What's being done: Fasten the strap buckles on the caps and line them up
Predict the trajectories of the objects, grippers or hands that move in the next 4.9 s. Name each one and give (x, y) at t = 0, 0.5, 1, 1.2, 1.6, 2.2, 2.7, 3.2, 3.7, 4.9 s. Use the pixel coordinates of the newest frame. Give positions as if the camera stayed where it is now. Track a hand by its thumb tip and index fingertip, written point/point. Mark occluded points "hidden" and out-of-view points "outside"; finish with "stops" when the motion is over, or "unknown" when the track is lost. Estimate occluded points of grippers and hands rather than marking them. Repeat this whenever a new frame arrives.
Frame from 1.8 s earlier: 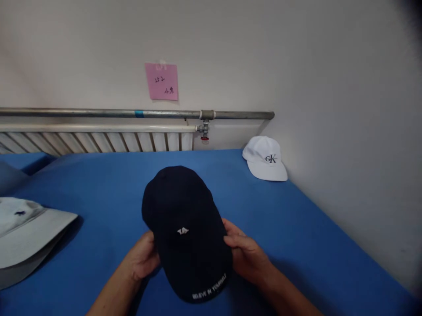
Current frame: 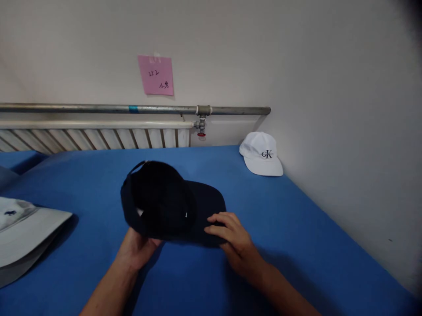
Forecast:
navy baseball cap: (170, 204) (171, 215) (171, 217) (172, 218) (173, 219) (180, 213) (181, 226) (180, 227) (185, 226) (196, 202)
left hand: (151, 207)/(159, 203) (138, 206)/(153, 198) (134, 206)/(146, 200) (132, 206)/(149, 202) (137, 207)/(149, 203) (137, 204)/(147, 197) (148, 214)/(147, 212) (151, 220)/(141, 220) (157, 227)/(153, 218) (164, 211)/(170, 211)
right hand: (223, 236)/(206, 231) (225, 238)/(207, 237) (228, 237)/(209, 235) (229, 236)/(211, 233) (232, 236)/(215, 235) (238, 236)/(221, 234) (239, 239)/(222, 242) (236, 235)/(222, 238) (238, 233)/(224, 236) (221, 217)/(223, 216)

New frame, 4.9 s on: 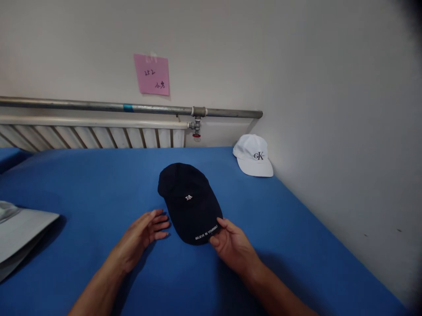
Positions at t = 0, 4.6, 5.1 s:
navy baseball cap: (189, 202) (118, 247) (141, 251)
right hand: (214, 216)/(216, 215) (197, 246)/(194, 255) (192, 248)/(198, 266)

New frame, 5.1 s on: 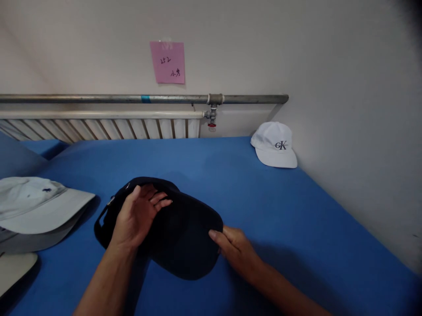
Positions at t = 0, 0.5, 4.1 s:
navy baseball cap: (166, 226) (168, 225) (198, 230)
right hand: (211, 229)/(217, 246) (210, 230)/(218, 245) (228, 213)/(221, 206)

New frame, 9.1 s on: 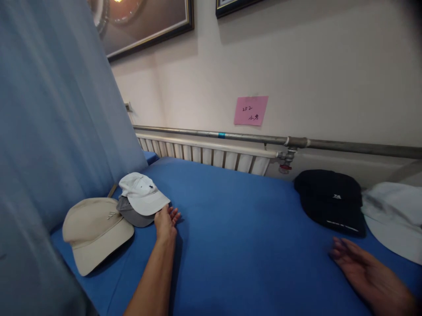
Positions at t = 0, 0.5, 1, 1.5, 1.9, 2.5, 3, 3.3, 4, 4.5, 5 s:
white cap with brass buckle: (143, 193) (147, 189) (238, 181) (291, 266) (291, 278) (277, 279) (271, 275) (271, 279) (259, 272) (264, 269) (267, 280)
left hand: (167, 203)/(168, 203) (165, 196)/(165, 197) (224, 225)/(224, 227) (226, 227)/(226, 220) (239, 230)/(225, 214) (277, 308)/(285, 283) (259, 308)/outside (257, 299)/(268, 311) (255, 283)/(257, 283) (246, 270)/(246, 273) (248, 276)/(247, 285)
right hand: (338, 245)/(346, 239) (339, 239)/(347, 241) (334, 235)/(331, 237) unknown

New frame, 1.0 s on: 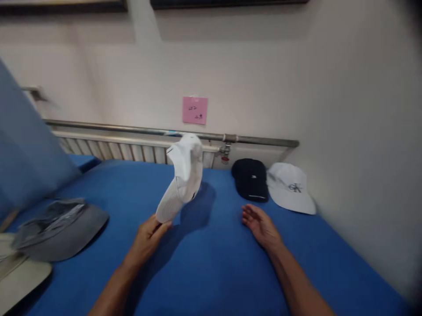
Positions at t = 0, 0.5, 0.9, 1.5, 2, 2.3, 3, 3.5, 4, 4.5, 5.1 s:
white cap with brass buckle: (182, 176) (226, 238) (224, 248) (211, 254) (208, 253) (207, 256) (198, 254) (202, 250) (203, 259) stops
left hand: (171, 222)/(172, 223) (175, 222)/(176, 215) (186, 222)/(176, 210) (213, 279)/(218, 255) (200, 286)/(213, 286) (198, 279)/(206, 285) (197, 265)/(199, 265) (189, 257)/(189, 260) (189, 262)/(190, 271) (191, 261)/(190, 271) (195, 264)/(193, 271)

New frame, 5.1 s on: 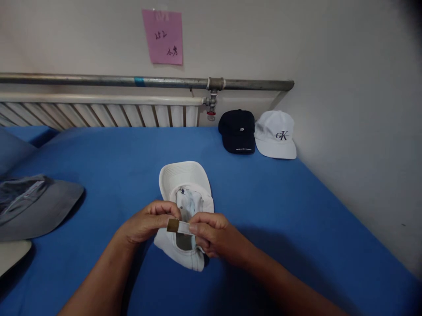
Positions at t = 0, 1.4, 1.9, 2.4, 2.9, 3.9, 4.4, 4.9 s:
left hand: (177, 219)/(176, 224) (181, 235)/(185, 219) (186, 226)/(189, 212) (183, 228)/(188, 218) (184, 227)/(183, 223) (174, 203)/(184, 209) (184, 229)/(187, 227) (191, 230)/(191, 228)
right hand: (187, 225)/(192, 233) (187, 226)/(194, 233) (191, 221)/(195, 228) (193, 226)/(195, 232) (197, 234)/(196, 234) (201, 228)/(203, 233) (198, 231)/(199, 232) (198, 234)/(199, 234)

